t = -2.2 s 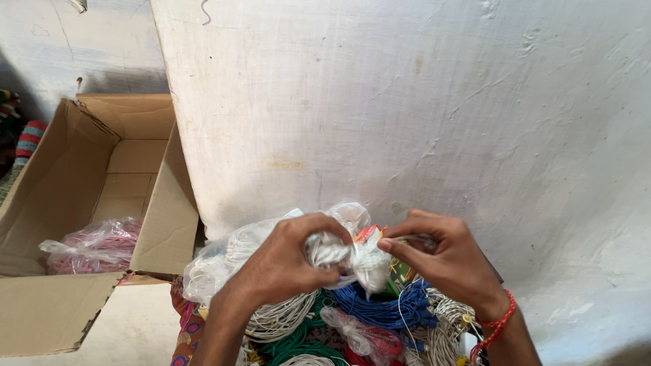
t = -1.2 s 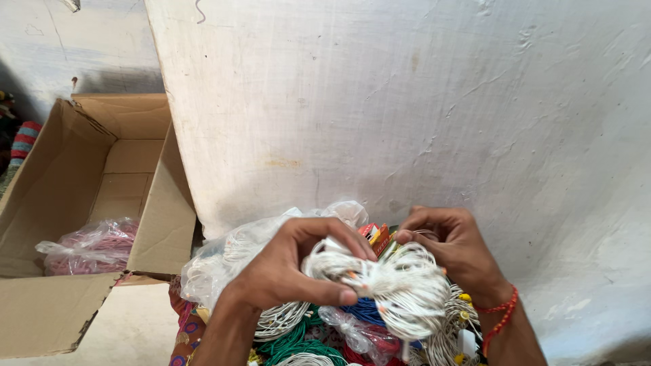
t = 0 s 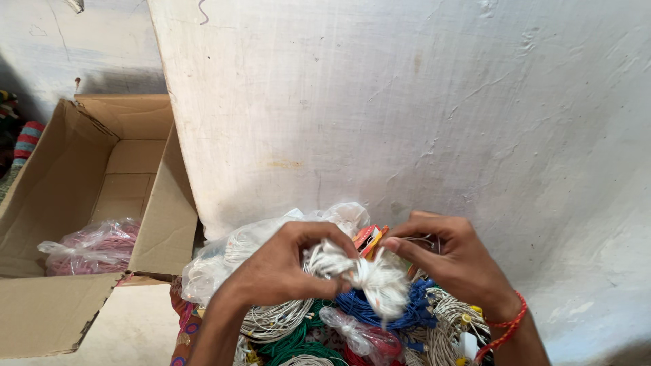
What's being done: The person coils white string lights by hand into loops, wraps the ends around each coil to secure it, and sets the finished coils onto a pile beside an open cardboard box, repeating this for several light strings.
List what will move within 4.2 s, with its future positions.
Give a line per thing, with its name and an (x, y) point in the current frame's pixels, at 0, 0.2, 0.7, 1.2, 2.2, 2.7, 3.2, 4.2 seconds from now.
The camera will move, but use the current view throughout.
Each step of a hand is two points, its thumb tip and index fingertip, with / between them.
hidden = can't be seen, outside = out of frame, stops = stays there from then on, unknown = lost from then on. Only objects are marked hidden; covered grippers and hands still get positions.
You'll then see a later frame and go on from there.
white string light bundle with orange bulbs: (360, 274) (363, 258) (351, 228) (387, 281) (395, 296) (364, 201) (350, 198) (357, 197)
left hand: (334, 292)/(348, 265) (339, 277)/(347, 238) (354, 248)/(352, 224) (355, 296)/(367, 259) (360, 311)/(383, 276) (357, 222)/(350, 199) (342, 210)/(337, 194) (354, 239)/(357, 207)
right hand: (394, 241)/(385, 241) (393, 237)/(387, 238) (383, 243)/(383, 246) (405, 249)/(398, 253) (414, 263)/(409, 262) (382, 218)/(371, 211) (384, 212)/(382, 196) (380, 212)/(356, 214)

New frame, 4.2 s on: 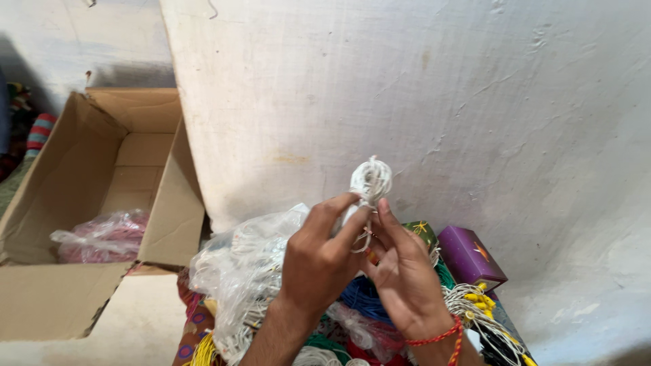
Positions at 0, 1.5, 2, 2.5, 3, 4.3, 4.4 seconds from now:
white string light bundle with orange bulbs: (366, 195) outside stops
clear plastic bag of white string lights: (242, 269) (249, 263) (250, 266) (244, 273) (245, 282) (239, 280) (239, 280)
left hand: (362, 237)/(365, 205) (223, 262)/(207, 227) (187, 225)/(188, 234) (196, 170)/(199, 186) (211, 161)/(220, 173) (280, 279)/(263, 283) (303, 315)/(292, 313)
right hand: (389, 211)/(365, 212) (279, 238)/(290, 225) (318, 221)/(335, 226) (326, 186)/(334, 194) (307, 218)/(294, 181) (330, 244)/(332, 214) (332, 267)/(331, 238)

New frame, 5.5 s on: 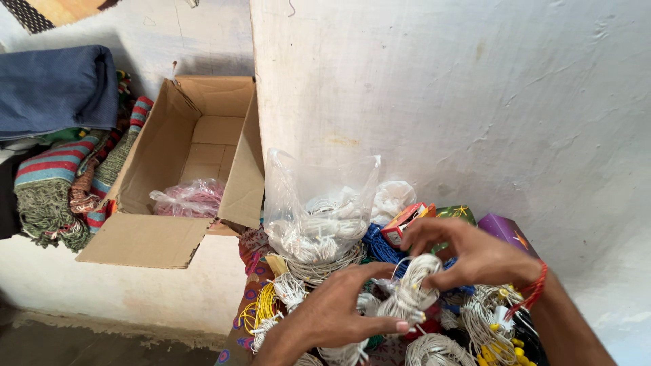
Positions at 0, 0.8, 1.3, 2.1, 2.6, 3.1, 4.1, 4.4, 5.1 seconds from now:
white string light bundle with orange bulbs: (291, 292) (291, 292) (291, 292) (291, 292) (291, 292) (278, 288) (302, 253) (342, 227) (404, 158)
clear plastic bag of white string lights: (318, 216) (332, 218) (325, 225) (301, 219) (281, 212) (301, 210) stops
small white string light bundle: (411, 291) (336, 140) (329, 174) (301, 199) (295, 205) stops
white string light bundle with yellow bulbs: (267, 333) (267, 333) (267, 333) (267, 333) (267, 333) (278, 345) (265, 277) (257, 283) (273, 323)
left hand: (405, 332)/(389, 268) (332, 167)/(317, 141) (317, 196)/(318, 160) (276, 186)/(262, 184) (257, 185)/(239, 177) (267, 355)/(271, 320) (260, 265)/(259, 242) (233, 217)/(244, 212) (291, 250)/(290, 253)
right hand: (425, 288)/(401, 250) (372, 168)/(372, 177) (342, 186)/(325, 151) (321, 217)/(318, 194) (294, 210)/(293, 195) (288, 315)/(302, 283) (314, 265)/(316, 238) (349, 240)/(355, 218) (424, 160)/(422, 141)

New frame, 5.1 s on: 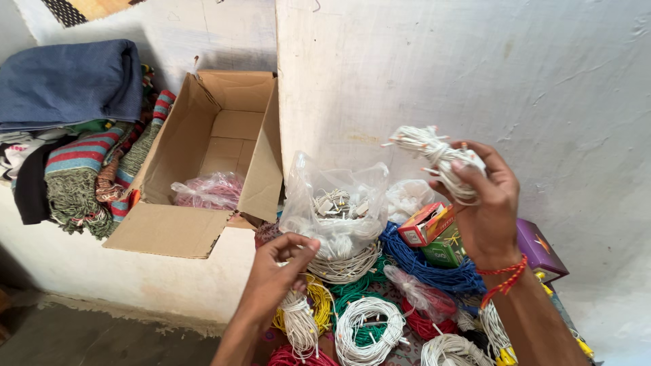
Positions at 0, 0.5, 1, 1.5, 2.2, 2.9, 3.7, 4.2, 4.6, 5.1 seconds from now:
white string light bundle with orange bulbs: (439, 160) (337, 194) (349, 208) hidden hidden hidden hidden hidden hidden hidden
white string light bundle with yellow bulbs: (298, 317) (306, 313) (348, 300) (389, 234) (390, 178) (448, 222) (433, 159) (442, 233) (416, 179) (405, 182)
left hand: (316, 247)/(314, 250) (286, 224)/(310, 247) (324, 205)/(355, 229) (371, 162)/(394, 186) (388, 179)/(382, 157) (441, 188)/(445, 175) (404, 155)/(403, 151) (442, 209)/(442, 198) (428, 173)/(422, 171) (415, 155)/(396, 151)
right hand: (458, 163)/(455, 144) (337, 198)/(335, 182) (366, 282)/(356, 252) (497, 212)/(471, 220) (413, 211)/(403, 222) (447, 207)/(431, 205) (427, 204)/(410, 201) (459, 206)/(454, 207) (436, 197)/(442, 181) (423, 202)/(431, 175)

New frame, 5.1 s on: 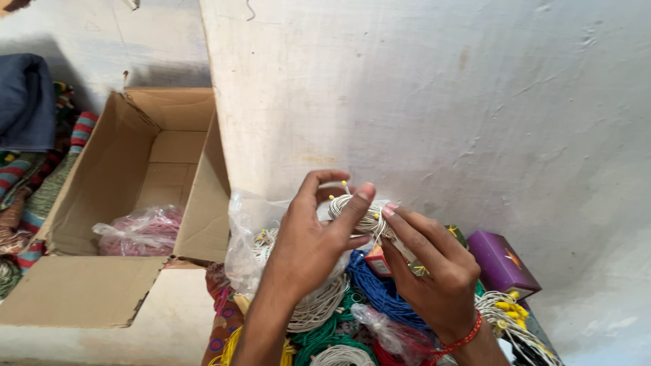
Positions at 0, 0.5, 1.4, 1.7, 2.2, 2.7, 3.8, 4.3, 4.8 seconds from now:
clear plastic bag of white string lights: (254, 249) (268, 259) (279, 243) stops
white string light bundle with yellow bulbs: (360, 215) (280, 240) hidden hidden (288, 228) stops
ring-shaped coil of white string lights: (343, 357) (343, 357) (343, 357) outside (387, 299) (412, 222) (432, 202) (409, 210) (404, 206)
left hand: (367, 188)/(347, 180) (249, 215)/(230, 214) (304, 213)/(295, 212) (368, 242)/(358, 234) (386, 250)/(368, 239) (436, 269)/(424, 230) (442, 265)/(437, 250) (428, 244)/(420, 227) (413, 230)/(411, 224)
right hand: (382, 237)/(388, 209) (292, 242)/(283, 221) (345, 359)/(354, 337) outside/(354, 344) (401, 276)/(402, 255) (447, 212)/(453, 204) (480, 196)/(481, 193) (450, 208)/(456, 201) (444, 206)/(454, 200)

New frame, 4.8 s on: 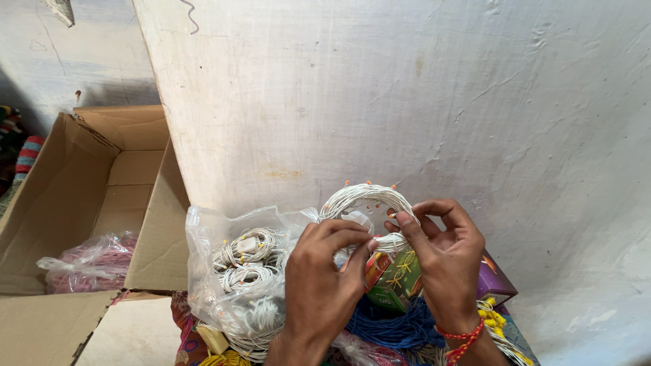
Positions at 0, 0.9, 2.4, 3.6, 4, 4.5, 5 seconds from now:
ring-shaped coil of white string lights: (366, 218) (406, 205) (344, 212) (308, 196) (312, 196) (347, 209) (320, 207)
left hand: (372, 243)/(370, 237) (397, 262)/(382, 243) (327, 210)/(349, 202) (288, 201)/(308, 189) (298, 200)/(317, 186) (349, 221)/(365, 211) (314, 209)/(330, 199)
right hand: (403, 216)/(412, 209) (443, 203)/(453, 200) (382, 248)/(376, 242) (367, 248)/(372, 225) (416, 211)/(462, 188) (365, 240)/(372, 225) (407, 263)/(393, 257)

